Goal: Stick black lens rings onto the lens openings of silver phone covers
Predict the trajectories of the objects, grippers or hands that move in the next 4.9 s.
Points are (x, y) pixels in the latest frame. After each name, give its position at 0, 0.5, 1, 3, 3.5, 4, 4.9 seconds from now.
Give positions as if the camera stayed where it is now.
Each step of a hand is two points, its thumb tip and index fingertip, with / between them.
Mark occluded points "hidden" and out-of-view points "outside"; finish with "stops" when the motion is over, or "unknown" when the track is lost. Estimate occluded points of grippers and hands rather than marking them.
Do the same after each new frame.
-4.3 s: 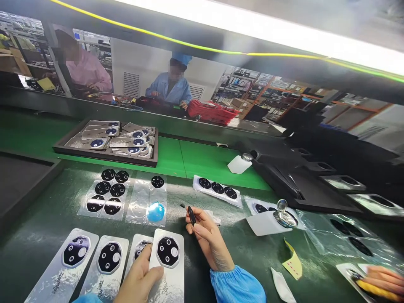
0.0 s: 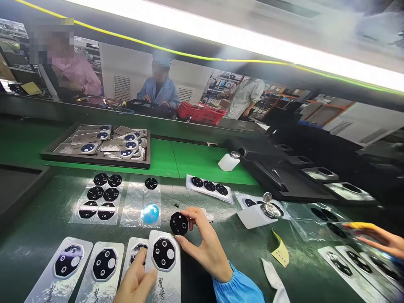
silver phone cover: (163, 271) (165, 274) (165, 274) (176, 277) stops
black octagonal lens plate: (179, 224) (187, 219) (187, 219) (136, 193) stops
right hand: (180, 234)/(180, 214) (187, 228)/(187, 211) (187, 227)/(187, 210) (136, 202)/(134, 187) (215, 193)/(210, 187) (194, 216)/(189, 215) unknown

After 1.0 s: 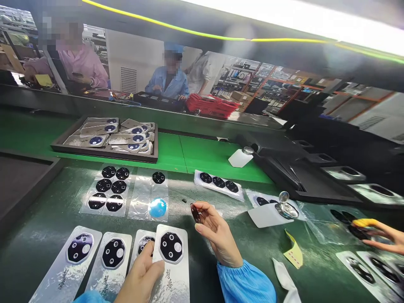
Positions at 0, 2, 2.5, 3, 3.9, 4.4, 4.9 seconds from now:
silver phone cover: (172, 265) (184, 270) stops
black octagonal lens plate: (196, 214) (143, 186) stops
small strip of black lens rings: (184, 200) (184, 200) (184, 200) (184, 200) hidden hidden (190, 254)
right hand: (196, 222)/(195, 205) (143, 195)/(141, 180) (226, 189)/(221, 182) (202, 211)/(197, 210) unknown

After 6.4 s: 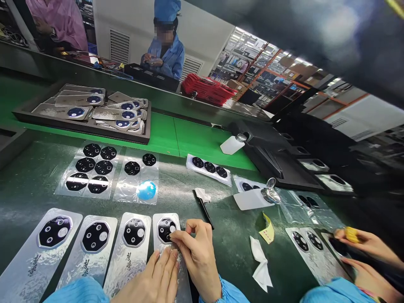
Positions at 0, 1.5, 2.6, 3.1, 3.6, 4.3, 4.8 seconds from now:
small strip of black lens rings: (169, 236) (180, 226) (173, 234) (174, 235) (176, 232) (181, 229) (181, 229)
left hand: (181, 292)/(179, 262) (162, 240)/(167, 243) (165, 274)/(172, 255) (159, 243)/(169, 238) (163, 242)/(171, 242) (168, 251)/(173, 249) (170, 250)/(173, 249)
right hand: (181, 233)/(174, 236) (187, 226)/(181, 230) (183, 232)/(176, 235) (187, 232)/(177, 235) (188, 231)/(179, 234) stops

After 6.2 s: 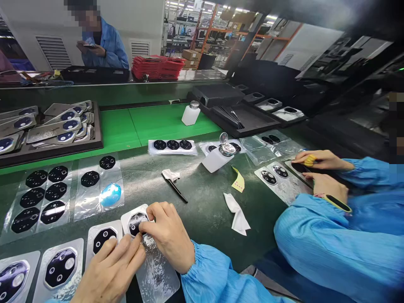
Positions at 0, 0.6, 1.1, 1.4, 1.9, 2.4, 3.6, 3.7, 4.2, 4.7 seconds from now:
left hand: (133, 259)/(145, 249) (132, 257)/(145, 249) (133, 236)/(148, 242) (116, 235)/(123, 236) (120, 236)/(116, 240) (119, 253)/(130, 258) (127, 256)/(136, 252) (127, 256)/(136, 252) (125, 248)/(135, 253) (126, 250)/(133, 257)
right hand: (147, 221)/(143, 229) (147, 221)/(143, 228) (157, 225)/(152, 234) (157, 225)/(153, 231) (155, 225)/(152, 231) (156, 223)/(151, 230) (139, 221)/(135, 228) stops

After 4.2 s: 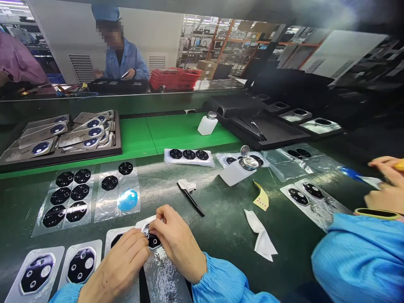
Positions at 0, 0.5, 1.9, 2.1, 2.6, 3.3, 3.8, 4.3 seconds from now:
left hand: (143, 253)/(151, 259) (143, 255)/(149, 263) (145, 263)/(151, 263) (144, 262)/(150, 265) (144, 261)/(149, 264) (144, 259)/(150, 263) (138, 238)/(148, 241) (91, 298)/(110, 299)
right hand: (156, 226)/(152, 232) (157, 226)/(152, 231) (153, 227)/(150, 236) (152, 227)/(150, 236) (153, 227)/(151, 237) (153, 226)/(151, 235) (171, 205)/(172, 218) (165, 216)/(168, 210)

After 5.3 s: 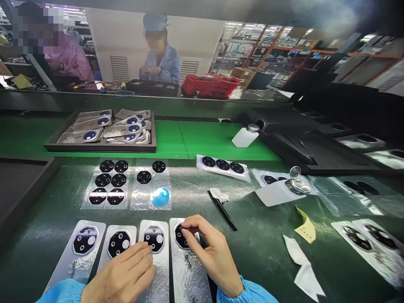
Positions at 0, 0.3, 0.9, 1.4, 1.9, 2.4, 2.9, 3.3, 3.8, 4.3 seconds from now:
small strip of black lens rings: (181, 226) (173, 229) hidden hidden hidden hidden (176, 230) (171, 224) (169, 227) (153, 232)
left hand: (148, 267)/(156, 271) (147, 270)/(154, 271) (149, 269)/(154, 270) (149, 269)/(153, 271) (149, 269)/(154, 270) (150, 269)/(154, 269) (147, 264)/(153, 273) (138, 254)/(147, 257) (142, 256)/(149, 259) (144, 256)/(150, 259)
right hand: (185, 228)/(183, 230) (178, 231)/(175, 234) (162, 240)/(155, 247) (165, 239)/(156, 246) (164, 239)/(156, 247) (164, 238)/(156, 247) (178, 221)/(178, 236) (173, 226)/(173, 228) (173, 227)/(172, 232) (160, 230)/(155, 237)

